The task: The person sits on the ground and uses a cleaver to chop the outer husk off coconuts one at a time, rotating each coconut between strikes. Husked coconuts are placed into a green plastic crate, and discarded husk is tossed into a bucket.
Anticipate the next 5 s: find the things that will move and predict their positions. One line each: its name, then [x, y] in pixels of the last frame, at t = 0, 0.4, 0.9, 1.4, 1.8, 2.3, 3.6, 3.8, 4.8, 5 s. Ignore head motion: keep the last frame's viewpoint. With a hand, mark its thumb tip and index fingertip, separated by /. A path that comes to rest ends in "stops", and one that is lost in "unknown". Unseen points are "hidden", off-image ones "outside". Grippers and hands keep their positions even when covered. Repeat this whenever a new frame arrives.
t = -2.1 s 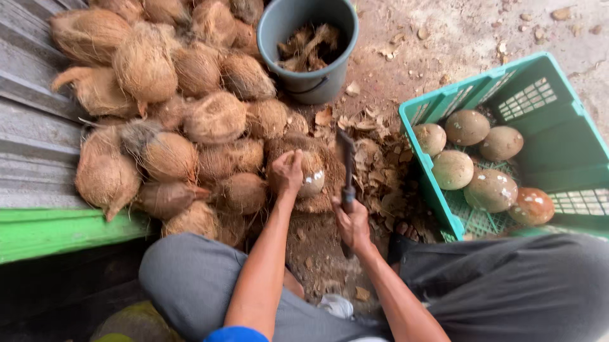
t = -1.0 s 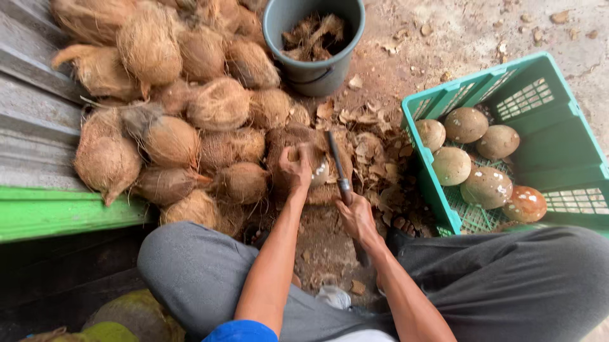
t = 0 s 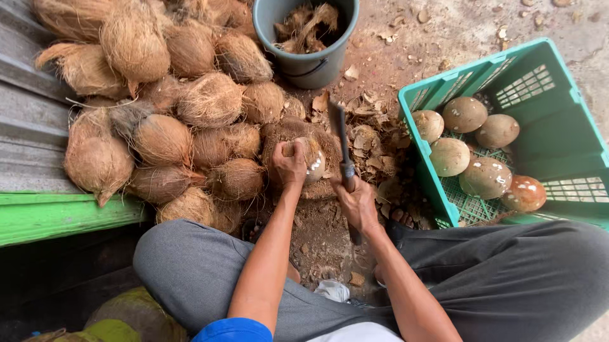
dark metal cleaver: [346, 164] [327, 185] [338, 168] [346, 161] [334, 178] [344, 167] [334, 178] [336, 171] [334, 170] [338, 183]
pale coconut with white chipped spots: [306, 161] [291, 165] [295, 166] [298, 167] [294, 166] [303, 160] [301, 161] [295, 166] stops
left hand: [299, 135]/[290, 139] [277, 142]/[274, 147] [294, 147]/[272, 142] [294, 149]/[275, 144] [288, 148]/[270, 148] [297, 130]/[292, 136] [297, 134]/[296, 143] [289, 139]/[288, 139] [285, 141]/[289, 151] [283, 141]/[287, 150]
right hand: [334, 186]/[334, 192] [319, 201]/[328, 210] [328, 189]/[331, 196] [330, 185]/[337, 199] [325, 197]/[329, 202] [336, 187]/[340, 192] [325, 190]/[333, 201] [325, 189]/[333, 199] [327, 191]/[330, 196] [328, 193]/[328, 197]

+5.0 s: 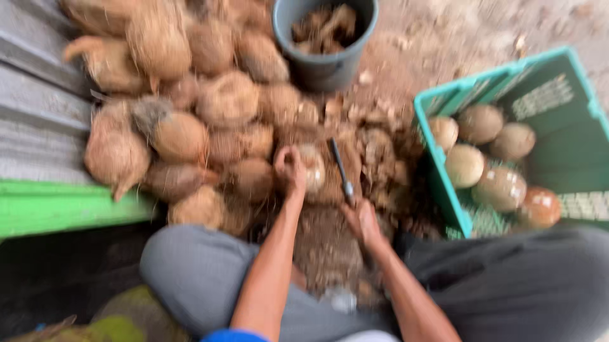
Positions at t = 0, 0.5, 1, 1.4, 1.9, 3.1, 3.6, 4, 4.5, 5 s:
dark metal cleaver: [347, 186] [342, 182] [331, 190] [345, 171] [353, 176] [343, 188] [341, 186] [343, 184] [340, 178] [334, 183]
pale coconut with white chipped spots: [306, 168] [307, 168] [293, 173] [299, 172] [310, 169] [305, 170] [306, 170] [304, 171] [299, 172] [299, 174]
left hand: [294, 142]/[298, 151] [294, 144]/[297, 151] [276, 145]/[278, 156] [290, 146]/[284, 158] [299, 145]/[292, 154] [291, 148]/[288, 161] [288, 150]/[287, 163] [282, 148]/[283, 160] [273, 153]/[278, 166] [274, 157]/[279, 168]
right hand: [337, 196]/[337, 200] [335, 197]/[339, 209] [326, 209]/[338, 218] [335, 192]/[340, 203] [340, 197]/[344, 205] [335, 202]/[343, 214] [335, 201]/[339, 212] [334, 202]/[337, 208] [330, 201]/[333, 207] [329, 202]/[332, 212]

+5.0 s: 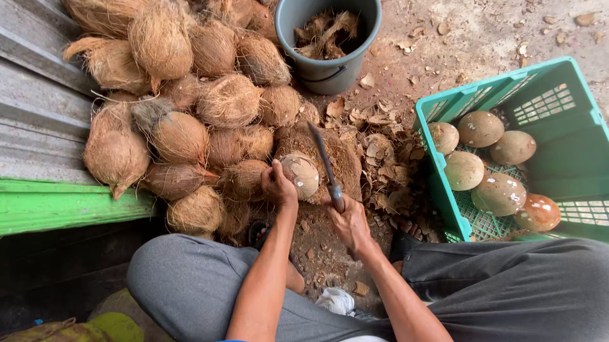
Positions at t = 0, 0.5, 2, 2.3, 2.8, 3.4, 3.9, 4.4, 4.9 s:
dark metal cleaver: [333, 186] [343, 187] [352, 178] [350, 188] [341, 187] [357, 174] [354, 185] [342, 184] [343, 182]
pale coconut with white chipped spots: [299, 176] [298, 175] [316, 167] [315, 167] [305, 171] [310, 170] stops
left hand: [274, 158]/[279, 170] [277, 153]/[279, 160] [307, 143]/[309, 155] [308, 143]/[310, 151] [292, 151]/[293, 147] [296, 150]/[294, 145] [297, 145]/[299, 147] [299, 148]/[295, 147] [301, 151]/[299, 151]
right hand: [328, 204]/[331, 214] [345, 204]/[343, 206] [337, 194]/[343, 208] [340, 197]/[344, 207] [332, 208]/[340, 217] [339, 194]/[347, 207] [336, 197]/[338, 209] [335, 198]/[339, 211] [336, 196]/[343, 209]

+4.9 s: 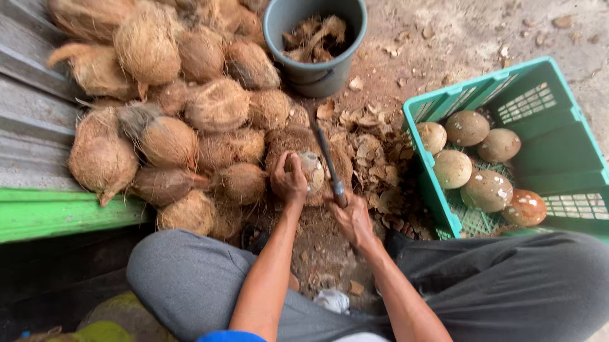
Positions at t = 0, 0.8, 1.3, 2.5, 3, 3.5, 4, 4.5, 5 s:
dark metal cleaver: [336, 184] [342, 191] [330, 194] [340, 183] [328, 190] [332, 190] [330, 194] [357, 175] [347, 179]
pale coconut with white chipped spots: [305, 174] [305, 174] [299, 174] [297, 175] [293, 178] [292, 178] [292, 179] [291, 179] [305, 172]
left hand: [293, 154]/[291, 155] [292, 155]/[289, 152] [283, 154]/[276, 149] [300, 156]/[286, 153] [292, 158]/[282, 154] [290, 159]/[282, 154] [293, 159]/[274, 153] [292, 166]/[278, 165] [297, 147]/[295, 159]
right hand: [329, 198]/[337, 211] [334, 204]/[337, 213] [323, 209]/[328, 218] [331, 197]/[340, 210] [324, 207]/[326, 214] [324, 204]/[331, 209] [322, 207]/[331, 219] [350, 193]/[351, 198] [335, 196]/[348, 208]

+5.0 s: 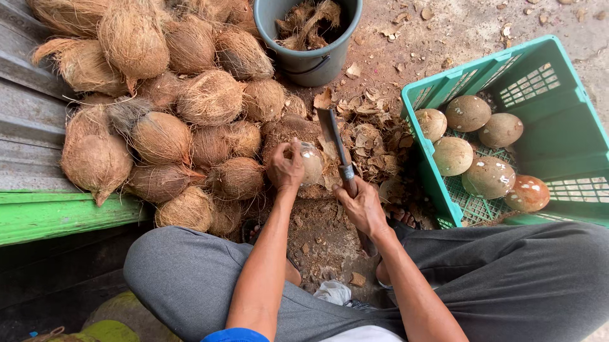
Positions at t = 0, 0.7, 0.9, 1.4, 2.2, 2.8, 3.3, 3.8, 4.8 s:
dark metal cleaver: [346, 169] [357, 163] [340, 178] [346, 178] [345, 179] [344, 177] [340, 181] [344, 178] [355, 165]
right hand: [335, 187]/[348, 199] [338, 186]/[341, 196] [335, 188]/[342, 201] [335, 194]/[337, 198] [334, 196]/[341, 205] [335, 195]/[343, 202] [334, 198]/[336, 203] [333, 194]/[343, 200] [340, 186]/[343, 195]

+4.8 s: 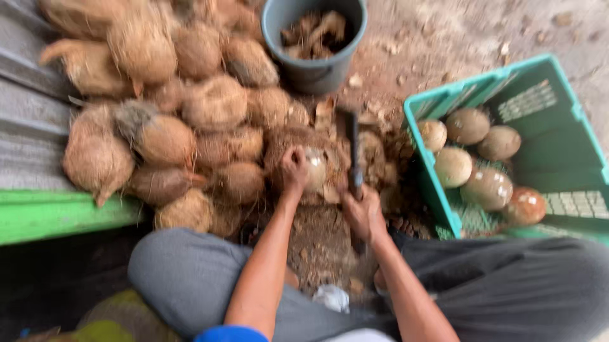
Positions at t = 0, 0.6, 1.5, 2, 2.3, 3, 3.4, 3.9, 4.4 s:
dark metal cleaver: [355, 172] [336, 184] [336, 182] [346, 178] [343, 179] [353, 179] [347, 186] [340, 190] [326, 189]
pale coconut with white chipped spots: [308, 168] [307, 170] [309, 171] [307, 170] [306, 172] [299, 169] [303, 168] [299, 171] [294, 173]
left hand: [299, 142]/[302, 151] [299, 144]/[304, 153] [300, 148]/[302, 154] [299, 147]/[302, 155] [299, 145]/[300, 151] [292, 149]/[284, 157] [298, 146]/[288, 157] [290, 144]/[281, 152] [279, 150]/[278, 157]
right hand: [339, 192]/[343, 201] [335, 199]/[335, 208] [332, 195]/[340, 203] [336, 193]/[344, 204] [335, 196]/[349, 210] [343, 198]/[350, 203] [339, 204]/[346, 208] [332, 201]/[338, 213] [320, 203]/[327, 214]

